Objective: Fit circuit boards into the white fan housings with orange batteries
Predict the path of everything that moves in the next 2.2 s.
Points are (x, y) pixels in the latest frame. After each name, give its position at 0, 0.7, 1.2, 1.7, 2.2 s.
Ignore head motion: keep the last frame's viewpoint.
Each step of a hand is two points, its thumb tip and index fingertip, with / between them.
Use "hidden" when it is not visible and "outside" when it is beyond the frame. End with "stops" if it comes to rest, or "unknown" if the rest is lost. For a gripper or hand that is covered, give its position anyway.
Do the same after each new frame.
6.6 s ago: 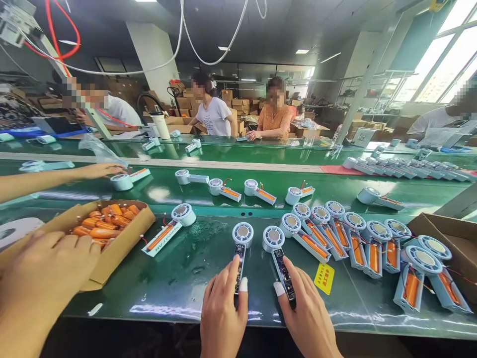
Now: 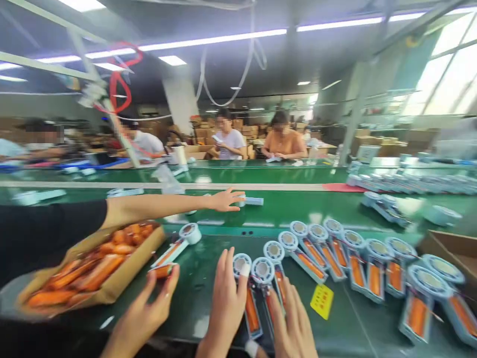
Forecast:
white handheld fan housing with orange battery: (247, 290) (247, 260) (247, 254) (245, 253) (248, 257)
white handheld fan housing with orange battery: (268, 293) (269, 282) (271, 276) stops
left hand: (219, 277)/(224, 256) (274, 266)/(266, 243) (273, 250)/(266, 237) (262, 267)/(257, 245) (257, 267)/(253, 249)
right hand: (260, 335)/(273, 289) (289, 236)/(286, 225) (287, 224)/(293, 226) (324, 307)/(319, 281) (318, 223)/(323, 224)

